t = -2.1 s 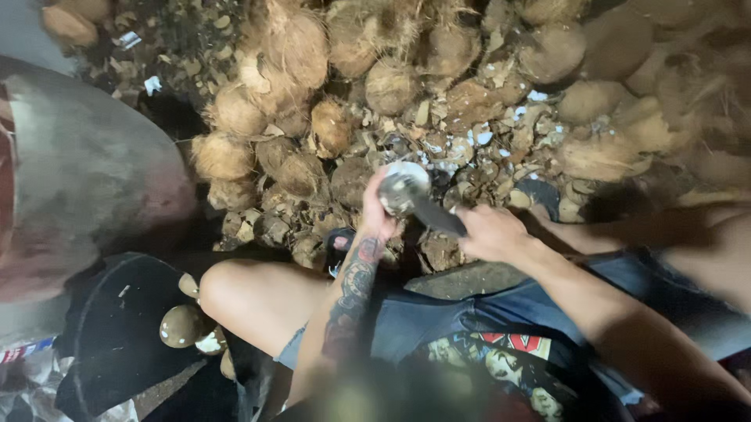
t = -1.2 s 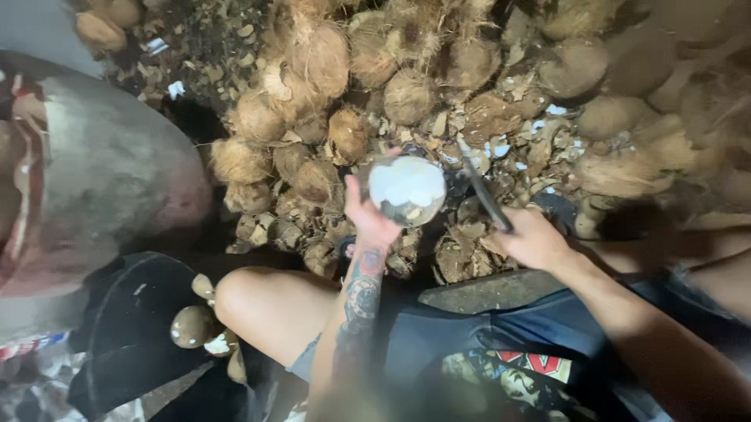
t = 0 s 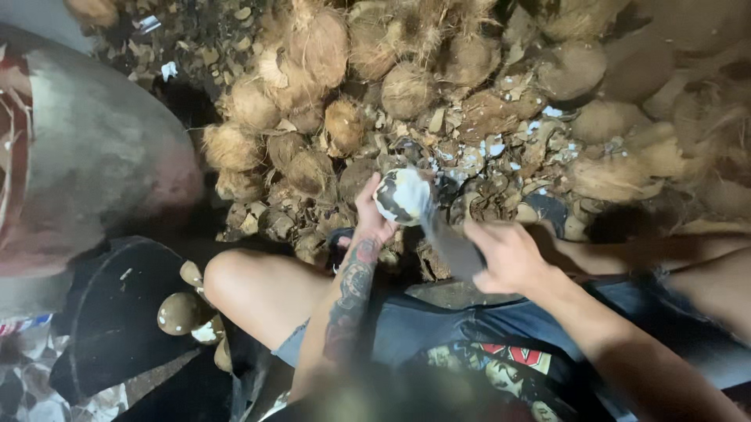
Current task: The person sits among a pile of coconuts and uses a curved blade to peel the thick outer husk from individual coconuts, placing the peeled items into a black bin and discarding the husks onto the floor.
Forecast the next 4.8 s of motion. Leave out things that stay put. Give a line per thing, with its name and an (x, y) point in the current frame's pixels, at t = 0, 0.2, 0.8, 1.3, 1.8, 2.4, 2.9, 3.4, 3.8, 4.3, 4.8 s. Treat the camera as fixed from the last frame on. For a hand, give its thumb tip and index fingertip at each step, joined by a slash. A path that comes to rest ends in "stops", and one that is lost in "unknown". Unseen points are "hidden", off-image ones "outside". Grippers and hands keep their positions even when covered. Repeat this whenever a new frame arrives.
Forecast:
peeled white-and-brown coconut: (402, 196) (402, 194) (405, 195) (392, 186) (371, 205) (127, 259) (173, 381) (197, 369) (190, 361) stops
curved blade knife: (452, 244) (446, 211) (445, 222) (445, 181) (424, 191) (432, 190) stops
left hand: (378, 171)/(404, 171) (377, 175)/(398, 173) (381, 176)/(398, 176) (373, 163)/(389, 168) (349, 184)/(355, 204) (113, 246)/(128, 210) (187, 345)/(179, 356) (205, 341)/(207, 365) (203, 347)/(202, 350) outside/(26, 246) (309, 155)/(298, 158)
right hand: (478, 268)/(459, 232) (465, 257)/(468, 251) (471, 256)/(469, 242) (462, 228)/(464, 199) (451, 217)/(455, 210) (123, 223)/(134, 197) (211, 302)/(221, 291) (233, 282)/(241, 275) (208, 284)/(219, 278) (214, 70)/(230, 86) (466, 196)/(470, 198)

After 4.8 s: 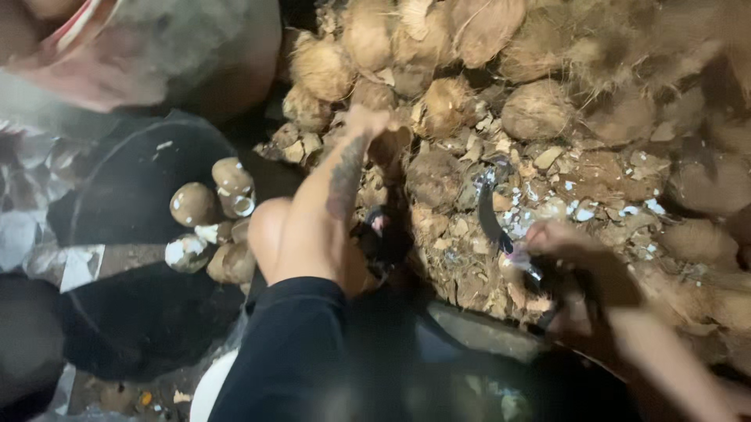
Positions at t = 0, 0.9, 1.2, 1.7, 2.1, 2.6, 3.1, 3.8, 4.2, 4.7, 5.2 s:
curved blade knife: (492, 217) (513, 167) (585, 161) (705, 376) (553, 268) (529, 254) (519, 251) (513, 181) stops
brown fibrous coconut: (387, 141) (424, 123) (482, 168) (461, 194) (467, 192) (462, 194) (455, 182) (468, 208) (486, 256) (496, 250) (514, 248)
left hand: (388, 120)/(374, 116) (419, 102)/(397, 88) (405, 102)/(430, 96) (420, 165)/(443, 167) (421, 159)/(442, 157) (424, 160)/(440, 160) (406, 152)/(432, 150) (433, 166)/(453, 177) (440, 246)/(495, 190) (487, 225)/(525, 199) (480, 213)/(515, 193)
right hand: (524, 244)/(524, 246) (471, 207)/(497, 172) (514, 199)/(513, 188) (627, 349)/(625, 355) (516, 312)/(516, 341) (515, 302)/(520, 316) (521, 288)/(517, 304) (503, 269)/(509, 262) (474, 210)/(486, 229) (637, 168)/(597, 218) outside

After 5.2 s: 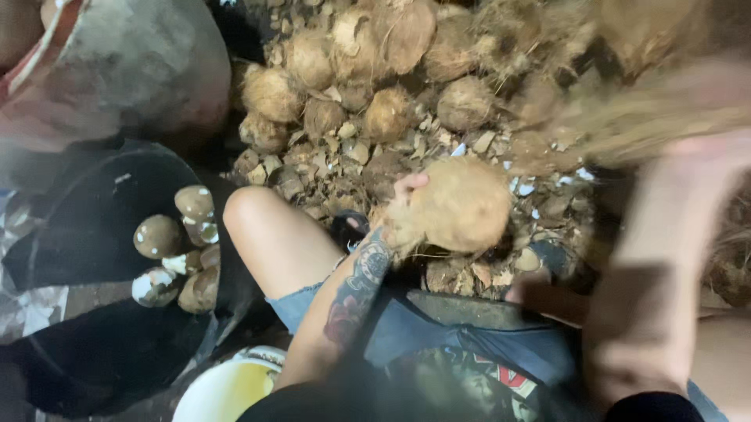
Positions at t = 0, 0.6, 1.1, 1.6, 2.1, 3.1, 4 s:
brown fibrous coconut: (460, 205) (445, 206) (453, 178) (452, 191) (469, 213) (443, 212) (451, 204)
left hand: (430, 184)/(459, 165) (425, 173)/(451, 158) (418, 171)/(444, 153) (420, 168)/(448, 175) (457, 175)/(476, 181) (423, 187)/(441, 187) (423, 180)/(442, 177)
right hand: outside/(716, 96) (454, 166)/(447, 187) unknown

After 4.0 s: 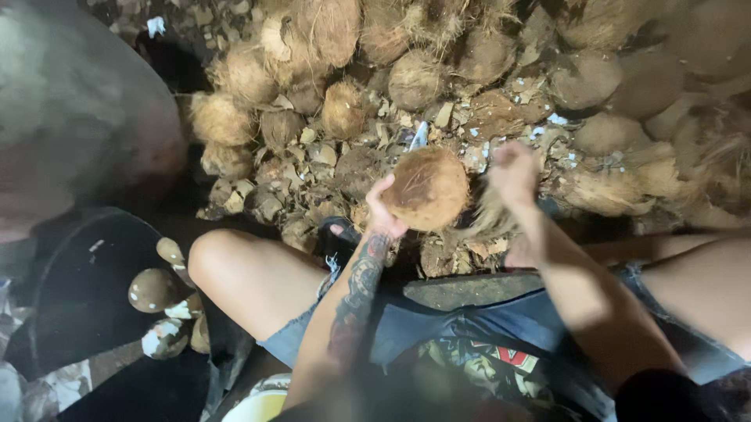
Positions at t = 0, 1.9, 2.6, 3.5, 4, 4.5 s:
curved blade knife: (419, 137) (419, 137) (525, 141) (472, 233) (438, 202) (505, 195)
brown fibrous coconut: (426, 188) (388, 167) (397, 168) (395, 177) stops
left hand: (391, 171)/(411, 162) (347, 152)/(375, 150) (359, 152)/(382, 149) (367, 153)/(383, 156) (369, 153)/(388, 156) (353, 158)/(379, 154)
right hand: (489, 161)/(493, 155) (481, 205)/(476, 195) (472, 217)/(479, 219) (465, 256)/(468, 260) (463, 254)/(471, 257) (478, 266)/(487, 277)

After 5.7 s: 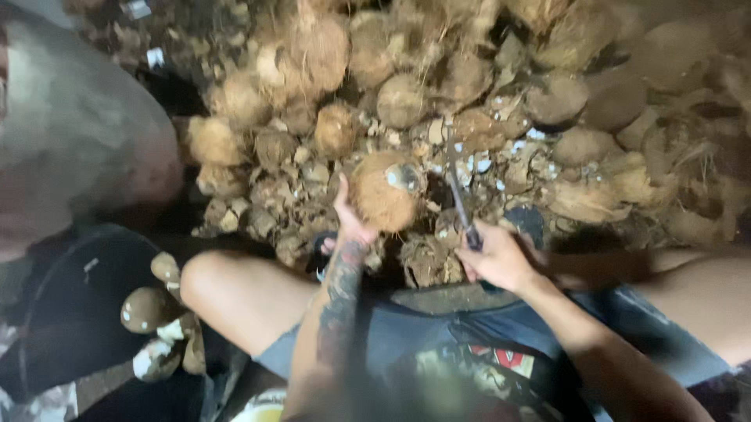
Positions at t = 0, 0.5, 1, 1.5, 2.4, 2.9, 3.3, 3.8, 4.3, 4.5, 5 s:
curved blade knife: (460, 202) (463, 253) (469, 251) (418, 217) (426, 224) (593, 269) (498, 180) (463, 226) (458, 220) (523, 172) (462, 226)
brown fibrous coconut: (386, 191) (387, 197) (382, 197) (384, 200) (389, 197) (391, 196) (384, 194) (383, 195) (368, 189) (377, 190) (382, 191)
left hand: (344, 171)/(383, 168) (350, 176)/(372, 176) (341, 177)/(374, 176) (355, 182)/(381, 183) (364, 173)/(385, 175) (361, 180)/(382, 176) (343, 179)/(369, 173) (343, 177)/(372, 172) (327, 175)/(361, 165) (340, 179)/(369, 171) (344, 179)/(374, 174)
right hand: (461, 255)/(464, 260) (454, 277)/(454, 277) (462, 268)/(461, 262) (467, 257)/(467, 253) (444, 287)/(448, 286) (460, 263)/(468, 261) (476, 259)/(481, 263) (464, 256)/(468, 267) (467, 264)/(469, 275) (469, 270)/(470, 271) (454, 264)/(460, 272)

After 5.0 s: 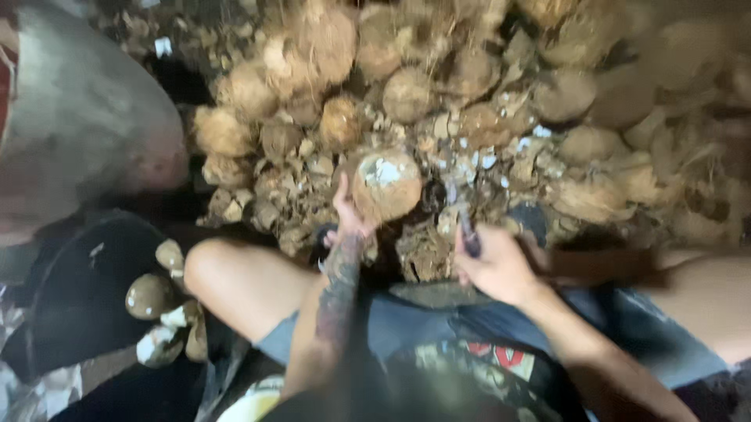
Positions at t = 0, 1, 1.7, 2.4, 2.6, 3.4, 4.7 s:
curved blade knife: (465, 220) (454, 227) (577, 300) (480, 259) (444, 222) (538, 184) (594, 291)
brown fibrous coconut: (386, 184) (391, 206) (385, 195) (384, 192) (375, 190) (391, 203) (383, 192)
left hand: (348, 171)/(378, 167) (355, 184)/(383, 182) (352, 183)/(376, 178) (350, 181)/(377, 176) (338, 171)/(367, 164) (358, 181)/(383, 178) (346, 177)/(375, 172)
right hand: (456, 257)/(462, 266) (463, 264)/(470, 278) (479, 264)/(493, 277) (442, 257)/(453, 277) (450, 270)/(456, 278) (464, 261)/(477, 275) (458, 257)/(464, 260)

